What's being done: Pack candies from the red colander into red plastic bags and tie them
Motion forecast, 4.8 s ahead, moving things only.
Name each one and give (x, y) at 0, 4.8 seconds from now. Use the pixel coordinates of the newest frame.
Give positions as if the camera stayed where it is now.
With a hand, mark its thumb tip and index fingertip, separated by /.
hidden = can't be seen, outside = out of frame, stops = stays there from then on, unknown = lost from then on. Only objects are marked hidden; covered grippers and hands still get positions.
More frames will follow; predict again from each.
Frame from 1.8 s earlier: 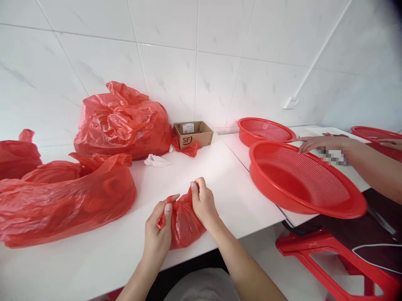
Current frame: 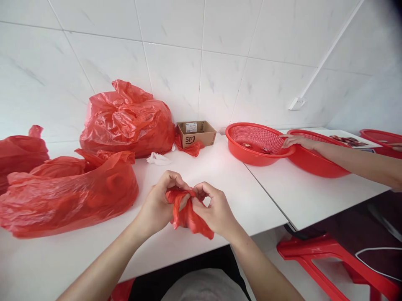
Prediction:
left hand: (189, 195)/(182, 187) (185, 169)/(188, 172)

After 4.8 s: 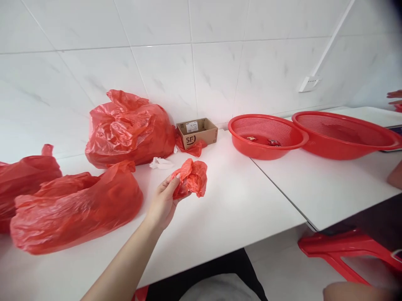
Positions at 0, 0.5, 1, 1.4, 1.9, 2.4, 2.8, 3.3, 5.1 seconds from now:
small red plastic bag: (191, 178) (210, 194) (191, 193) (196, 194) (207, 187) (209, 188) (208, 181) (206, 189) (207, 223)
left hand: (179, 175)/(184, 177) (179, 187)/(177, 202) (153, 199)/(153, 210) (148, 212)/(148, 215) (192, 202)/(190, 193) (176, 191)/(188, 181) (180, 176)/(185, 174) (187, 190)/(168, 171) (169, 212)/(174, 199)

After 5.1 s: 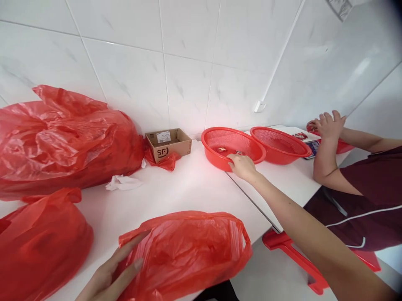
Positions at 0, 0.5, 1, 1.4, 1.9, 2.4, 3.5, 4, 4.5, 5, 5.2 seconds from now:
small red plastic bag: (187, 253) (189, 246) (189, 249) (189, 251) (181, 252) (184, 250) (183, 251) (185, 247) (182, 251) (183, 251) (184, 245)
round red colander: (232, 149) (215, 167) stops
pair of red and gold wrapped candies: hidden (222, 183) (219, 177) (192, 218) (187, 230) stops
red candy packet with black and white lettering: hidden (223, 188) (223, 188) (223, 188) (223, 188) (212, 186) (167, 248) stops
red candy packet with gold print: hidden hidden hidden (219, 167) (219, 167) (219, 167) (219, 168) (184, 221) (177, 246) stops
red candy packet with white label: (221, 150) (221, 150) (221, 150) (221, 150) (221, 150) (221, 150) (221, 150) (221, 150) (194, 162) (195, 166) (184, 195)
right hand: (228, 163)/(225, 158) (216, 178)/(211, 167) (217, 182)/(219, 178) (181, 223)/(183, 214) (202, 233)/(181, 217) (214, 191)/(208, 190) (217, 171)/(217, 168) (194, 190)/(182, 186) (203, 167)/(193, 158) (196, 170)/(193, 171) (190, 192)/(178, 189)

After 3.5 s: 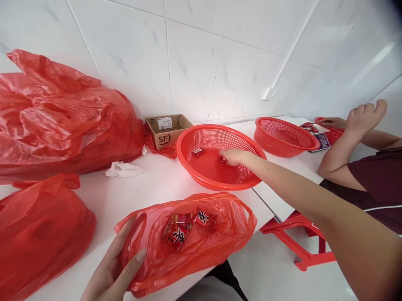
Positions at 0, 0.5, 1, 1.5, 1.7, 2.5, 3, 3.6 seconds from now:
small red plastic bag: (187, 239) (190, 237) (187, 240) (188, 240) (189, 235) (182, 251) (173, 251) (172, 252)
red candy packet with gold print: (223, 158) (191, 213) (184, 239) stops
red candy packet with white label: (198, 151) (198, 151) (196, 151) (199, 155) (190, 185) (169, 205) (186, 257) (186, 257)
left hand: (141, 245)/(134, 218) (144, 243)/(139, 215) (140, 249)/(135, 221) (138, 248)/(132, 220) (143, 243)/(136, 216) (149, 262)/(142, 229) (142, 256)/(121, 221) (138, 265)/(115, 226)
right hand: (220, 161)/(221, 158) (200, 181)/(188, 176) (206, 157)/(195, 147) (201, 159)/(197, 160) (197, 183)/(183, 179) (177, 205)/(168, 204) (187, 223)/(171, 212) (206, 219)/(198, 220)

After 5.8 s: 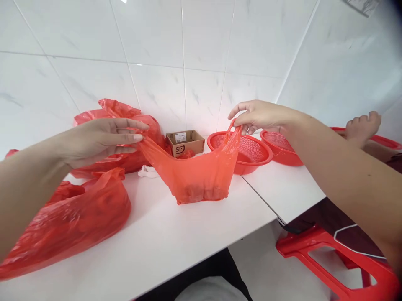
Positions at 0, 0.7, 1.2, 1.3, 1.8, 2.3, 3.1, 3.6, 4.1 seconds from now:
small red plastic bag: (199, 176) (186, 186) (182, 187) (181, 187) (180, 189) (187, 189) (194, 185) (185, 197) (199, 205)
left hand: (142, 134)/(145, 129) (198, 141)/(199, 141) (185, 133)/(192, 137) (182, 132)/(190, 137) (185, 146)/(178, 158) (178, 153)/(189, 149) (187, 201)/(179, 213) (186, 160)/(184, 166) unknown
right hand: (229, 128)/(231, 122) (185, 129)/(184, 119) (190, 140)/(190, 135) (190, 139)/(189, 134) (185, 152)/(184, 145) (188, 158)/(179, 157) (198, 143)/(202, 149) (182, 149)/(188, 162) (186, 136)/(196, 153)

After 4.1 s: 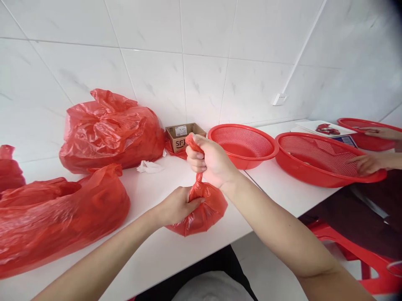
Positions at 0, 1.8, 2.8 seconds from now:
small red plastic bag: (200, 207) (171, 205) (181, 210)
right hand: (185, 130)/(196, 149) (182, 151)/(181, 150) (184, 183)/(184, 182)

